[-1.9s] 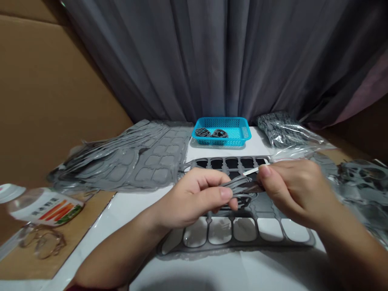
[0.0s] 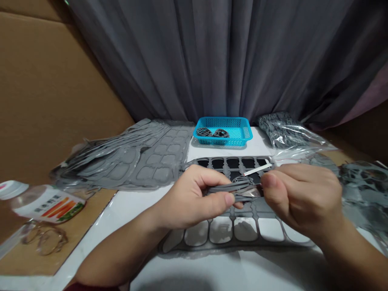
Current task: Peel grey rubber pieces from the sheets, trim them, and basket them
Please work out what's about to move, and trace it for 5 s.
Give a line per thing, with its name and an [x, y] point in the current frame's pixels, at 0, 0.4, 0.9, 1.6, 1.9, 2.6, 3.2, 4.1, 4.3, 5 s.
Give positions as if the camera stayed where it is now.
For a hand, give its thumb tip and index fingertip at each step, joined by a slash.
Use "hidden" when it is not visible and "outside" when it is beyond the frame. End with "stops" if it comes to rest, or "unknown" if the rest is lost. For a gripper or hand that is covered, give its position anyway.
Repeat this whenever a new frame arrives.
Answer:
purple-handled thread snips: [260, 192] [261, 191] [261, 194] [258, 194] [257, 193] [254, 169] [268, 167] [286, 158] [293, 158] [283, 164]
bundle of grey rubber rings: [235, 191] [234, 191] [233, 192] [230, 191] [230, 190] [231, 192] [244, 199] [245, 195] [248, 197] [243, 204]
left hand: [238, 201]/[237, 213] [238, 201]/[238, 213] [233, 203]/[240, 212] [241, 204]/[231, 211] [238, 202]/[232, 210] [244, 202]/[245, 210] [245, 196]/[235, 219] [239, 207]/[242, 224] [240, 210]/[244, 221] [241, 208]/[247, 231]
right hand: [265, 177]/[280, 205] [270, 176]/[278, 202] [266, 178]/[283, 206] [261, 178]/[276, 203] [261, 177]/[275, 204] [237, 193]/[253, 189] [255, 199]/[269, 192] [262, 190]/[278, 184] [265, 188]/[282, 184] [259, 191]/[277, 187]

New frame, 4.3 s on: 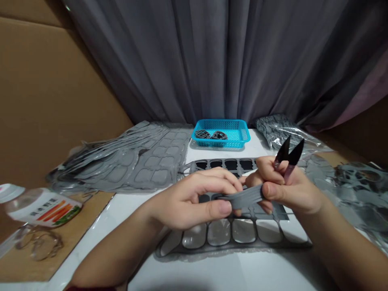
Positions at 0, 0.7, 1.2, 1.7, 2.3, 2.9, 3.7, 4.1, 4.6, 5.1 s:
purple-handled thread snips: [286, 160] [277, 166] [281, 177] [263, 187] [261, 192] [258, 191] [258, 189] [255, 180] [253, 182] [254, 183]
bundle of grey rubber rings: [244, 198] [239, 205] [237, 186] [238, 187] [238, 189] [237, 189] [237, 189] [238, 187] [232, 184] [231, 183]
left hand: [236, 211]/[240, 222] [236, 208]/[243, 231] [234, 189]/[232, 201] [234, 192]/[235, 203] [236, 196]/[237, 209] [236, 198]/[237, 210] [237, 197]/[238, 210] [237, 188]/[240, 202] [236, 192]/[239, 200] [238, 190]/[238, 196]
right hand: [260, 189]/[277, 185] [255, 192]/[272, 188] [262, 201]/[275, 185] [271, 191]/[263, 191] [267, 174]/[270, 196] [261, 175]/[275, 200] [266, 172]/[269, 197] [256, 162]/[267, 189] [257, 168]/[272, 190] [258, 168]/[273, 190]

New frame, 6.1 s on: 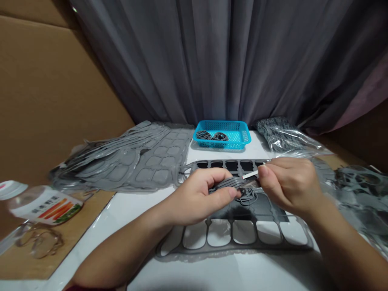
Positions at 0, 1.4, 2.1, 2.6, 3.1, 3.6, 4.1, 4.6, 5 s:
purple-handled thread snips: [255, 184] [255, 161] [257, 185] [269, 191] [273, 192] [267, 177] [256, 184] [258, 171] [260, 165]
bundle of grey rubber rings: [230, 185] [244, 212] [208, 130] [218, 133] [228, 135] [237, 138] stops
bundle of grey rubber rings: [247, 197] [247, 197] [247, 197] [247, 197] [247, 197] [247, 197] [241, 186] [239, 181] [240, 178]
left hand: [240, 191]/[236, 199] [228, 178]/[269, 205] [207, 119]/[213, 124] [245, 126]/[243, 126] [249, 132]/[247, 131] [244, 181]/[245, 171] [240, 186]/[235, 182] [233, 169]/[231, 176] [230, 168]/[229, 170]
right hand: [261, 169]/[274, 192] [250, 183]/[257, 182] [247, 187]/[255, 196] [258, 188]/[268, 199] [262, 190]/[272, 198] [261, 182]/[266, 183] [249, 187]/[257, 190] [242, 171]/[253, 177] [246, 167]/[255, 173]

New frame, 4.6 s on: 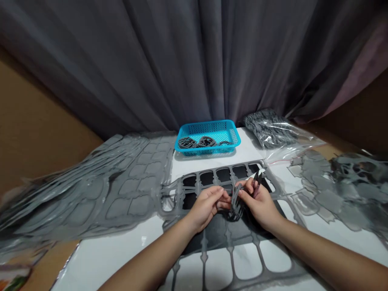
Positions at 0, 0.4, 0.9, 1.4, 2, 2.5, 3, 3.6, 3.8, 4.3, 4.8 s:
purple-handled thread snips: [256, 185] [258, 176] [259, 178] [257, 185] [255, 187] [260, 177] [263, 175] [255, 179] [252, 183] [259, 183] [256, 185]
bundle of grey rubber rings: [236, 203] [237, 200] [239, 202] [237, 204] [233, 201] [234, 195] [238, 180] [233, 195] stops
left hand: [227, 188]/[225, 195] [222, 186]/[222, 187] [228, 190]/[229, 198] [240, 206]/[240, 210] [236, 197]/[237, 203] [230, 192]/[230, 195] [203, 174]/[210, 178] [240, 205]/[239, 192] [244, 211]/[237, 205] [225, 188]/[229, 195] [232, 193]/[238, 202]
right hand: [238, 189]/[251, 192] [241, 183]/[253, 186] [242, 186]/[253, 188] [238, 195]/[253, 197] [240, 196]/[252, 196] [243, 185]/[254, 187] [249, 176]/[258, 180] [239, 190]/[251, 191] [237, 197]/[250, 195] [238, 195]/[254, 195] [234, 200]/[252, 198]

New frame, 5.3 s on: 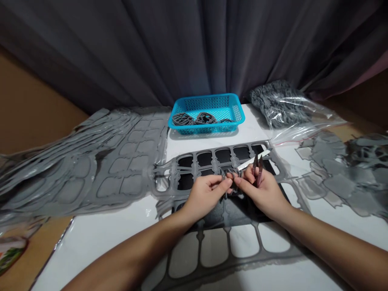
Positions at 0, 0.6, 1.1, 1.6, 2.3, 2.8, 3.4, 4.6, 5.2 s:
purple-handled thread snips: [258, 171] [265, 161] [268, 160] [260, 168] [263, 166] [274, 157] [260, 173] [258, 175] [251, 170]
bundle of grey rubber rings: [230, 179] [224, 167] [205, 169] [225, 176] [223, 175] [225, 170] [229, 179] [228, 184] [239, 196]
left hand: [235, 181]/[234, 192] [208, 163]/[214, 169] [199, 157]/[198, 166] [231, 179]/[228, 179] [228, 176]/[224, 180] [214, 166]/[213, 175] [236, 180]/[236, 179] [235, 182]/[231, 184] [234, 195]/[235, 200]
right hand: [234, 179]/[253, 185] [242, 169]/[256, 175] [245, 165]/[258, 170] [235, 181]/[252, 182] [240, 174]/[257, 177] [251, 159]/[265, 166] [235, 181]/[252, 186] [231, 186]/[251, 187] [253, 184]/[248, 187]

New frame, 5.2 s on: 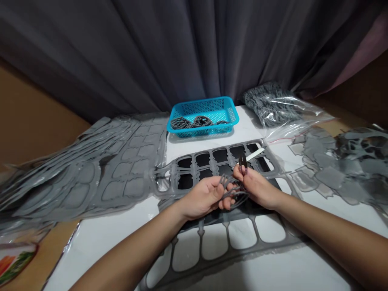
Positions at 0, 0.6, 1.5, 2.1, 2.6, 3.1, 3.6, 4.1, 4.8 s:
purple-handled thread snips: [243, 166] [249, 168] [242, 177] [236, 184] [246, 179] [241, 182] [257, 170] [265, 175] [245, 168]
bundle of grey rubber rings: [233, 190] [235, 195] [234, 205] [235, 212] [233, 207] [235, 214] [238, 203] [242, 209] [239, 209]
left hand: [227, 188]/[231, 195] [231, 197]/[232, 216] [233, 208]/[230, 225] [239, 214]/[243, 230] [233, 205]/[227, 225] [237, 210]/[236, 228] [237, 214]/[232, 227] [236, 227]/[238, 241] [234, 212]/[228, 233]
right hand: [244, 178]/[242, 183] [245, 194]/[251, 184] [240, 202]/[245, 192] [228, 208]/[238, 199] [239, 211]/[247, 193] [233, 212]/[245, 194] [246, 198]/[257, 190] [248, 223]/[258, 198] [244, 188]/[247, 189]

